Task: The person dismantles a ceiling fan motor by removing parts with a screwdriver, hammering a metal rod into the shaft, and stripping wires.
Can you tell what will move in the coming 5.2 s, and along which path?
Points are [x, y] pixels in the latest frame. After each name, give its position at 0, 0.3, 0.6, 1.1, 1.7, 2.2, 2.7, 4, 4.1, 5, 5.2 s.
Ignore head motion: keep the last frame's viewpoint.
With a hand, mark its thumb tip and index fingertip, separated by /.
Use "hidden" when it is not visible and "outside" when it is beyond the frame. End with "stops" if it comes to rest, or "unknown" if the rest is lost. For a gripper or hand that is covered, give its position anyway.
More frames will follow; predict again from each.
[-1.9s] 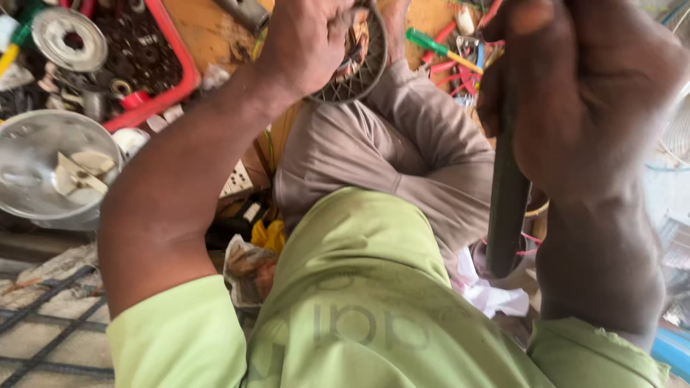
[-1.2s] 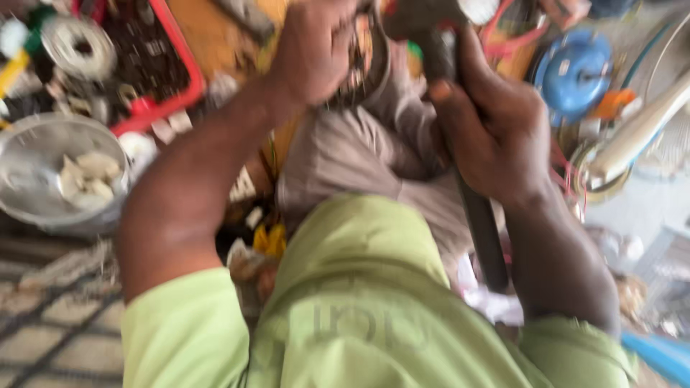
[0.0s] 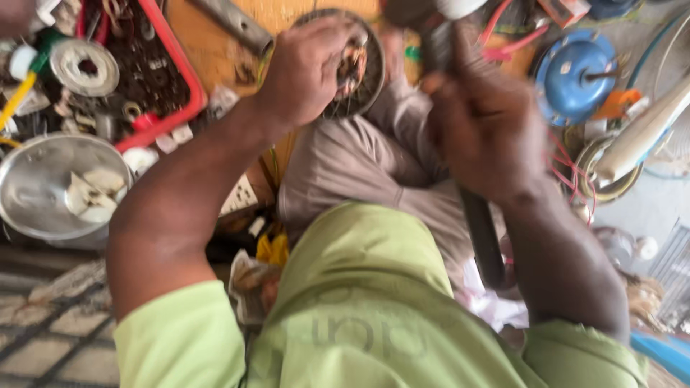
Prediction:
hammer with dark handle: [458, 135] [478, 138] [457, 190] [416, 195] stops
fan stator with copper windings and shaft: [345, 63] [342, 65] [349, 70] [323, 67] [323, 66] [332, 71] [326, 71] [364, 87] [369, 86] [369, 96] [356, 102]
left hand: [338, 43]/[358, 34] [337, 22]/[336, 46] [346, 19]/[343, 37] unknown
right hand: [420, 59]/outside [483, 103]/[505, 38] [445, 150]/[448, 120] [399, 186]/[408, 161] [346, 53]/[342, 54] [375, 75]/[375, 79] [399, 116]/[397, 114] [383, 171]/[432, 49] [361, 180]/[431, 50] [353, 157]/[409, 52] [374, 145]/[391, 59]

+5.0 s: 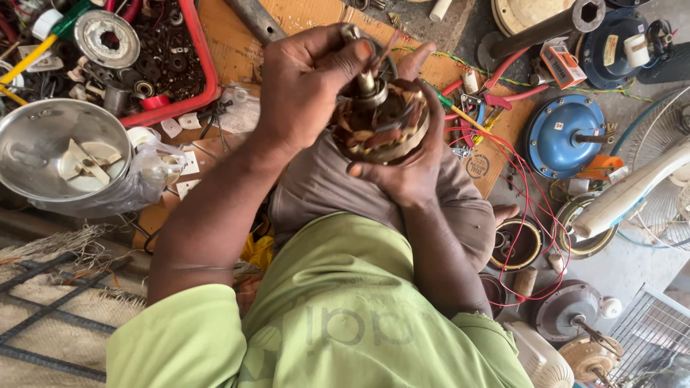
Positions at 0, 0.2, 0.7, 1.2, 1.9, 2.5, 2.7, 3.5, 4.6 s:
fan stator with copper windings and shaft: [377, 119] [364, 122] [352, 132] [349, 131] [343, 126] [344, 128] [342, 129] [336, 135] [332, 142]
left hand: [366, 48]/[374, 45] [340, 40]/[352, 46] [350, 95]/[361, 94] [335, 92]/[355, 94] [323, 88]/[338, 86] [326, 92]/[340, 89] [325, 91]/[340, 91] [321, 82]/[337, 93] [317, 93]/[327, 99]
right hand: [355, 174]/[424, 85] [377, 166]/[407, 89] [389, 138]/[395, 95] [404, 126]/[393, 97] [384, 141]/[384, 118] [375, 145]/[373, 132] [396, 135]/[389, 118] [385, 129]/[386, 115] [388, 128]/[386, 122]

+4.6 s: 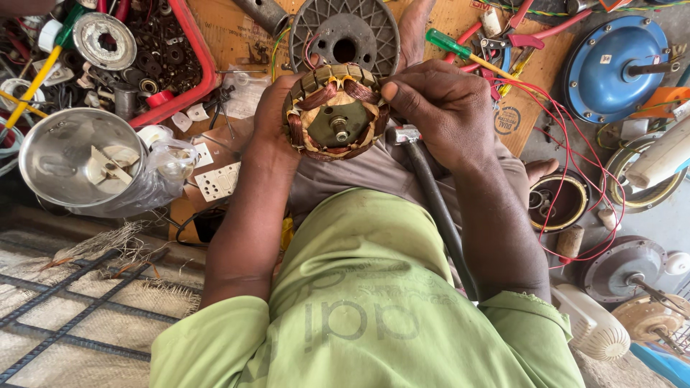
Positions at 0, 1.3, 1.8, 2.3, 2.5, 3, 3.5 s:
fan stator with copper windings and shaft: [335, 113] [347, 49] [356, 54] [344, 31] stops
red test leads with orange plug: [568, 145] [568, 145] [568, 145] [570, 130] [585, 123] [649, 140] [504, 251]
left hand: [314, 61]/[325, 65] outside/[339, 3] [347, 48]/[345, 49] [251, 150]/[245, 114] [287, 163]/[286, 127] [471, 143]/[471, 154] [299, 29]/[318, 27]
right hand: [389, 89]/[387, 83] [460, 117]/[452, 107] [483, 140]/[482, 131] [479, 92]/[481, 96] [458, 75]/[466, 84] [590, 144]/[572, 154] [647, 282]/[636, 280]

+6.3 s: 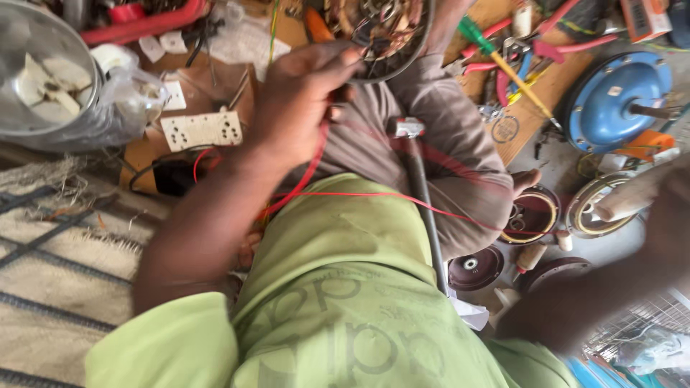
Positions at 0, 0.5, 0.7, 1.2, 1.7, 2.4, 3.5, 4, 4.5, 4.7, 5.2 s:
red test leads with orange plug: [323, 162] [354, 158] [354, 154] [357, 190] [361, 190] [363, 188] [360, 166] stops
left hand: [344, 61]/[351, 54] [377, 44]/[384, 32] [377, 45]/[385, 34] [266, 74]/[257, 40] [230, 133]/[222, 126] [236, 123]/[225, 132] [309, 120]/[312, 107] [322, 109]/[326, 100] [319, 110]/[322, 101] stops

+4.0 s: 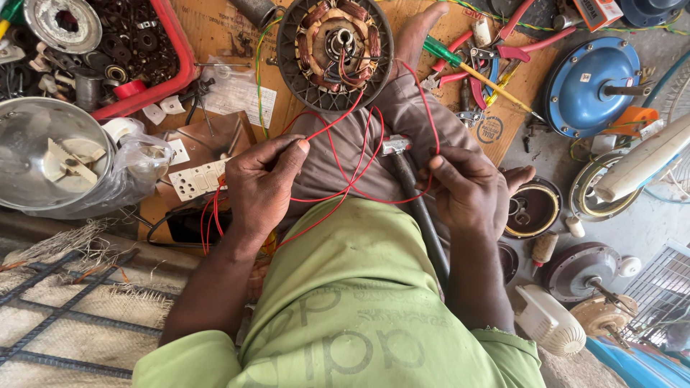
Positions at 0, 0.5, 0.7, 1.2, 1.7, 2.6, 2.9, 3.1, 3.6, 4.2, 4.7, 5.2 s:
red test leads with orange plug: [349, 188] [348, 190] [347, 191] [346, 190] [343, 193] [387, 178] [386, 188] [362, 200] [360, 200] [358, 203] [344, 192] [342, 191]
left hand: [302, 145]/[305, 136] [300, 146]/[303, 138] [298, 145]/[301, 138] [297, 144]/[299, 136] [296, 142]/[299, 137] [339, 140]/[344, 133] [341, 168]/[346, 161] [334, 186]/[340, 175] [337, 186]/[343, 175] [325, 167]/[331, 159] [323, 157]/[328, 154] [323, 167]/[328, 162]
right hand: [440, 162]/[436, 153] [439, 155]/[437, 146] [438, 159]/[433, 150] [437, 165]/[434, 158] [429, 174]/[427, 166] [541, 142]/[534, 136] [507, 163]/[509, 153] [477, 177]/[466, 176] [436, 171]/[427, 164] [445, 162]/[445, 152] [422, 154]/[423, 149] [408, 137]/[408, 131]

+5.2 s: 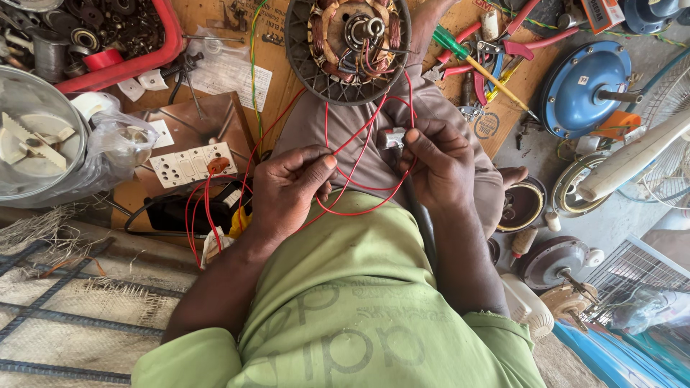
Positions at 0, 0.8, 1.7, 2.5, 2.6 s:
right hand: [417, 134]/[417, 128] [411, 127]/[411, 122] [436, 128]/[436, 123] [421, 119]/[420, 115] [420, 118]/[420, 114]

